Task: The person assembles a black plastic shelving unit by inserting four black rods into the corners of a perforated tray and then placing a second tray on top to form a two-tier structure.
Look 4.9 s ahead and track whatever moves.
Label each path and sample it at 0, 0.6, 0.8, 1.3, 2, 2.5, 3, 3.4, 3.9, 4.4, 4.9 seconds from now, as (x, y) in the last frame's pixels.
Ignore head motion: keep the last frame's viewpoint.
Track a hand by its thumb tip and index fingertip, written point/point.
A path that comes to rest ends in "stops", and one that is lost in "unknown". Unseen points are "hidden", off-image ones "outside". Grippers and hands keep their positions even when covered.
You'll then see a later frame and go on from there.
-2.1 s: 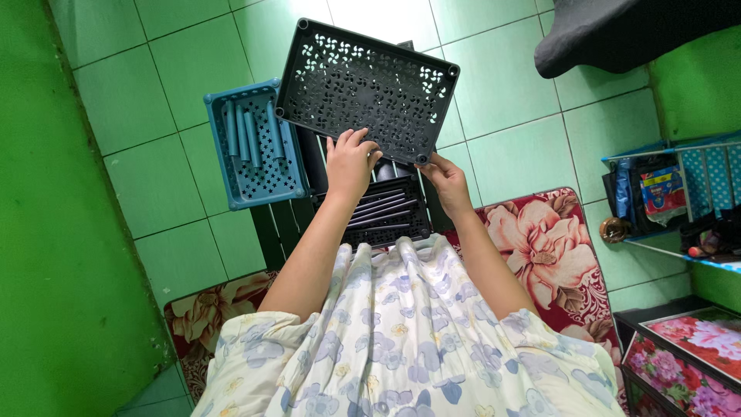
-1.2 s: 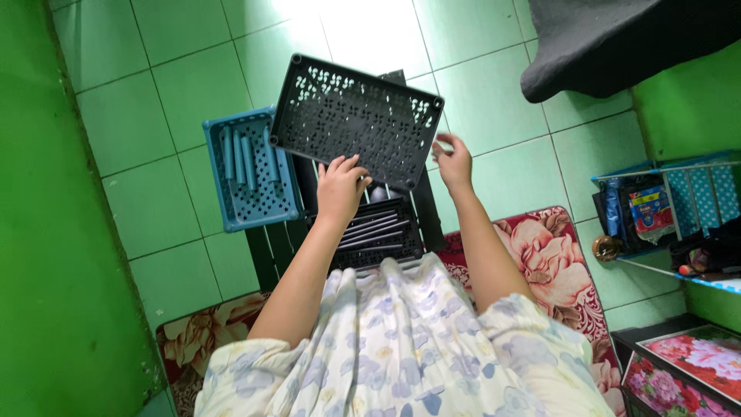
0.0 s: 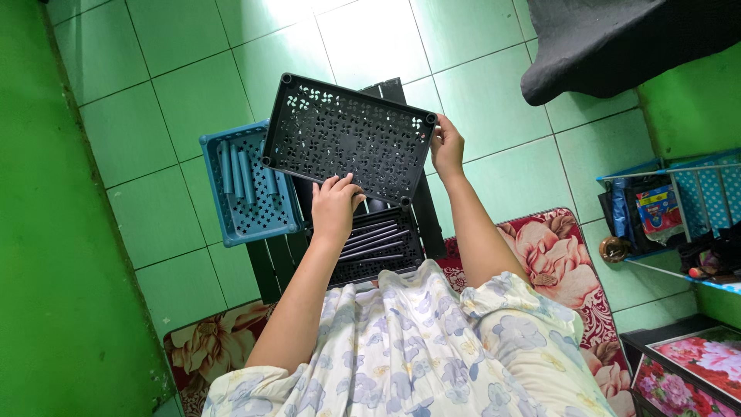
black perforated plastic shelf tray: (350, 140) (346, 141) (346, 141) (347, 141) (339, 151) (341, 151) (336, 149) stops
left hand: (364, 197)/(358, 192) (363, 197)/(358, 193) (362, 198)/(357, 194) (364, 198)/(357, 194) (346, 213)/(337, 199) (265, 176)/(264, 165) (265, 190)/(270, 188) (268, 189)/(272, 187) (264, 190)/(269, 190) (262, 191)/(267, 192) (266, 188)/(262, 182)
right hand: (426, 126)/(425, 117) (427, 127)/(424, 115) (440, 120)/(425, 117) (430, 114)/(422, 116) (425, 126)/(439, 120) (400, 208)/(408, 185) (414, 176)/(407, 167) (415, 179)/(408, 180) (415, 180)/(409, 182) (414, 182)/(407, 188) (424, 159)/(424, 155)

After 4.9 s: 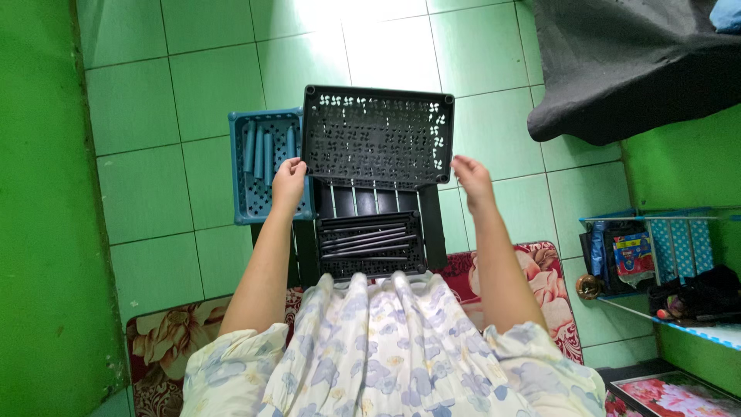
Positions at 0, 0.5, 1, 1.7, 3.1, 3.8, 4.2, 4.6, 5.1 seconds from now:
left hand: (304, 162)/(299, 157) (306, 156)/(298, 116) (312, 151)/(305, 116) (321, 85)/(324, 94) (304, 161)/(307, 163) (305, 161)/(309, 168) (307, 162)/(310, 168) (308, 159)/(311, 166) (355, 151)/(349, 116)
right hand: (456, 160)/(454, 157) (454, 91)/(444, 94) (453, 93)/(442, 96) (453, 91)/(443, 99) (443, 171)/(438, 175) (438, 172)/(434, 178) (439, 174)/(435, 180) (440, 172)/(437, 178) (402, 158)/(412, 131)

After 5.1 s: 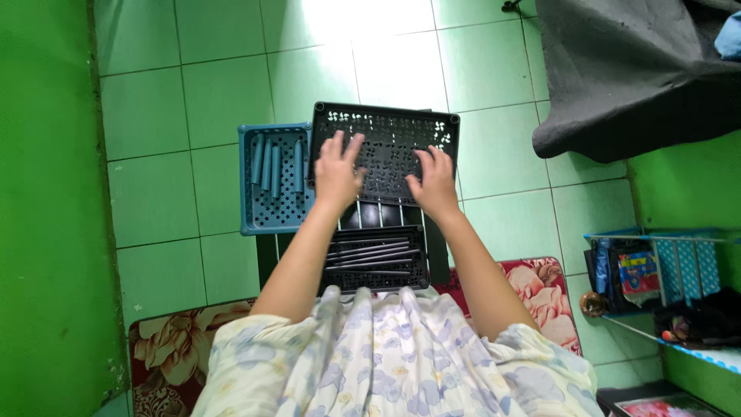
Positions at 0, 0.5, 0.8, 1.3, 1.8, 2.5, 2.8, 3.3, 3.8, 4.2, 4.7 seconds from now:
left hand: (363, 171)/(358, 137) (371, 180)/(370, 150) (369, 178)/(368, 147) (367, 180)/(365, 149) (367, 180)/(365, 149) (372, 178)/(369, 146) (378, 175)/(375, 143) (379, 174)/(374, 142) (378, 176)/(375, 147) stops
right hand: (410, 179)/(421, 153) (402, 185)/(408, 152) (427, 144)/(430, 135) (448, 116)/(440, 124) (444, 120)/(441, 121) (390, 103)/(398, 94) (321, 104)/(336, 109) (323, 109)/(326, 114) (324, 106)/(333, 91) (383, 144)/(385, 110) (379, 148)/(378, 120)

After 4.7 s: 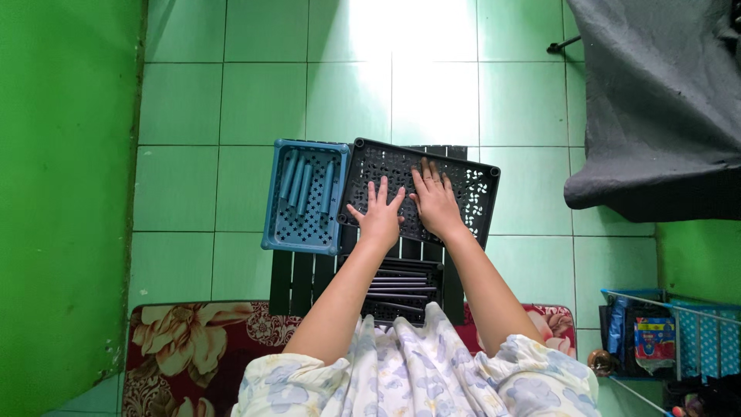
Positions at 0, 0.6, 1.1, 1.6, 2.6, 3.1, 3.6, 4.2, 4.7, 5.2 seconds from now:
left hand: (400, 221)/(403, 191) (396, 226)/(400, 195) (358, 156)/(342, 147) (362, 149)/(357, 156) (345, 163)/(333, 158) (332, 219)/(337, 216) (338, 212)/(343, 217) (340, 211)/(343, 215) (337, 229)/(337, 210) (334, 237)/(317, 215)
right hand: (411, 195)/(415, 168) (407, 200)/(417, 165) (496, 180)/(490, 191) (490, 176)/(480, 182) (496, 192)/(497, 185) (473, 254)/(461, 254) (472, 250)/(462, 252) (470, 246)/(461, 249) (479, 252)/(470, 243) (458, 249)/(462, 251)

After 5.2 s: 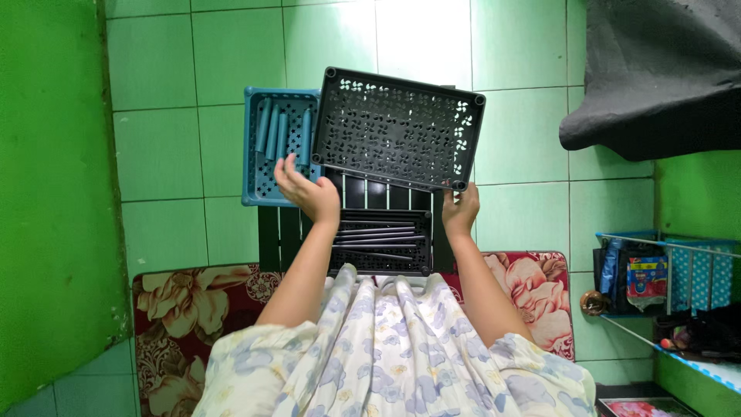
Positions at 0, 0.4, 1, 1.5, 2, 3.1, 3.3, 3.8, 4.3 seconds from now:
black perforated plastic shelf tray: (398, 130) (402, 133) (397, 137) (396, 140) (394, 141) (412, 141) (413, 140) (414, 132) (417, 132)
left hand: (314, 178)/(292, 155) (395, 182)/(389, 170) (391, 186)/(383, 175) (390, 187)/(385, 175) (391, 186)/(385, 177) (389, 191)/(387, 156) (388, 184)/(391, 152) (388, 190)/(391, 149) (388, 191)/(391, 149)
right hand: (446, 185)/(450, 187) (451, 185)/(450, 186) (463, 194)/(462, 177) (473, 96)/(467, 107) (467, 106)/(464, 110) (366, 87)/(373, 83) (344, 80)/(354, 85) (339, 79)/(343, 84) (343, 84)/(347, 90)

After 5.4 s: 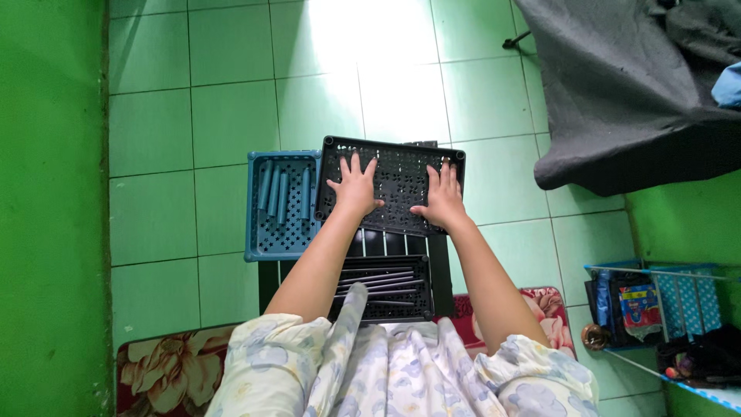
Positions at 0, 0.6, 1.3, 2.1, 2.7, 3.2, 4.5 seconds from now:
black perforated plastic shelf tray: (390, 185) (390, 185) (393, 180) (391, 182) (388, 181) (384, 176) (399, 168)
left hand: (382, 207)/(374, 159) (380, 207)/(372, 162) (317, 204)/(324, 204) (319, 202)/(320, 197) (315, 202)/(320, 201) (315, 202)/(321, 204) (327, 260)/(322, 251)
right hand: (411, 212)/(432, 166) (411, 209)/(430, 167) (456, 218)/(447, 224) (452, 221)/(442, 226) (449, 218)/(444, 228) (446, 213)/(441, 223) (461, 249)/(460, 249)

